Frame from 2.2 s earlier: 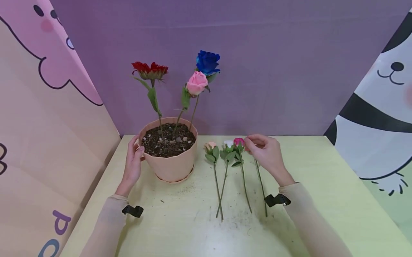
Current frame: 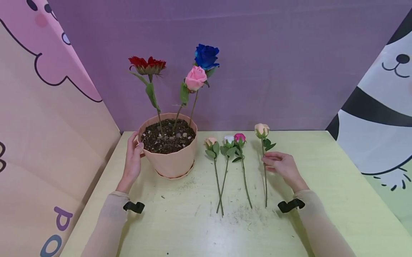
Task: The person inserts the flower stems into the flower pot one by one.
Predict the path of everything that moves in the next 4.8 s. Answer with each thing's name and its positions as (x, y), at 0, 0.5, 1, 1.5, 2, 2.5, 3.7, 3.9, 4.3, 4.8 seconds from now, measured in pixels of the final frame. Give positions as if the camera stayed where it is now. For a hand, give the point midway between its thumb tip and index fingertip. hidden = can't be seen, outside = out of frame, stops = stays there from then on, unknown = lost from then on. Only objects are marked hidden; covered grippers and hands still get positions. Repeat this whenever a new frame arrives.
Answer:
peach rose: (264, 160) (267, 152) (271, 141) (269, 128) (268, 112) (261, 92) (191, 86) (176, 87) (154, 97) (143, 102)
right hand: (269, 156) (271, 151) (274, 143) (273, 133) (268, 120) (256, 108) (196, 103) (184, 105) (164, 110) (157, 122)

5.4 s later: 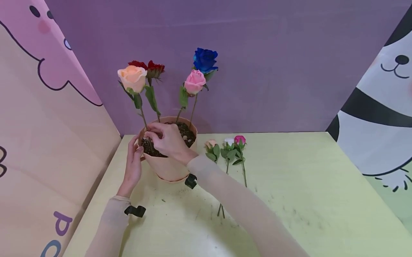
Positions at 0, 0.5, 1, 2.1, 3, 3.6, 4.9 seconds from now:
hot pink rose: (244, 167) (244, 167) (244, 167) (244, 167) (244, 167) (244, 167) (250, 153)
right hand: (156, 133) (155, 136) (158, 134) (189, 137) (246, 147) (251, 159) (257, 149)

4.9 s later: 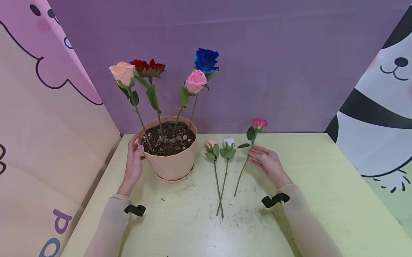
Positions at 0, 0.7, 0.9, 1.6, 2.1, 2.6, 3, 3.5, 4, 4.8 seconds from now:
hot pink rose: (250, 153) (255, 141) (256, 141) (264, 132) (272, 125) (261, 114) (251, 102) (189, 101) (156, 108) (153, 111)
right hand: (257, 149) (261, 139) (263, 137) (268, 131) (272, 129) (257, 120) (245, 112) (196, 112) (169, 120) (165, 129)

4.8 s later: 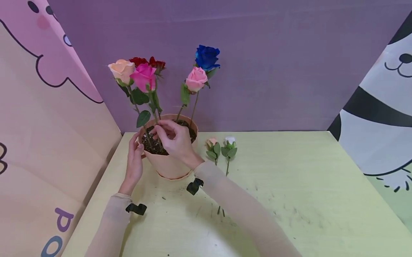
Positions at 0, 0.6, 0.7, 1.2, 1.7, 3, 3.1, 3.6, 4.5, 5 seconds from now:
peach rose: (216, 161) (216, 161) (216, 161) (216, 161) (216, 161) (216, 161) (216, 161) (216, 161) (219, 173) (219, 172)
right hand: (165, 127) (166, 129) (166, 129) (166, 130) (166, 130) (188, 134) (193, 135) (216, 136) (223, 163) (223, 163)

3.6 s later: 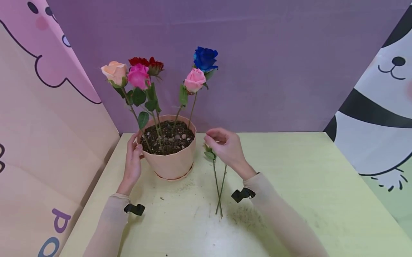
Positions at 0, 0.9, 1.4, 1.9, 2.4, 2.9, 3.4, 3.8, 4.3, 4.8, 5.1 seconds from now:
peach rose: (215, 172) (215, 172) (216, 171) (221, 156) (223, 150) (228, 139) (239, 120) (245, 105) (205, 104) (178, 110) (171, 106)
right hand: (214, 137) (221, 164) (221, 163) (227, 151) (230, 145) (234, 136) (240, 124) (243, 112) (208, 110) (185, 119) (179, 123)

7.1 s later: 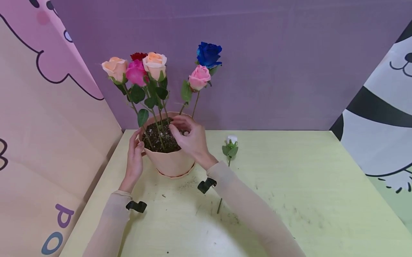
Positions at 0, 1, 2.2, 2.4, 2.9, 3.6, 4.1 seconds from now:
white rose: (229, 163) (229, 163) (227, 169) (227, 169) (228, 169) (232, 153) (236, 125)
right hand: (181, 124) (222, 135) (236, 158) (236, 160) (236, 160) (240, 144) (242, 126)

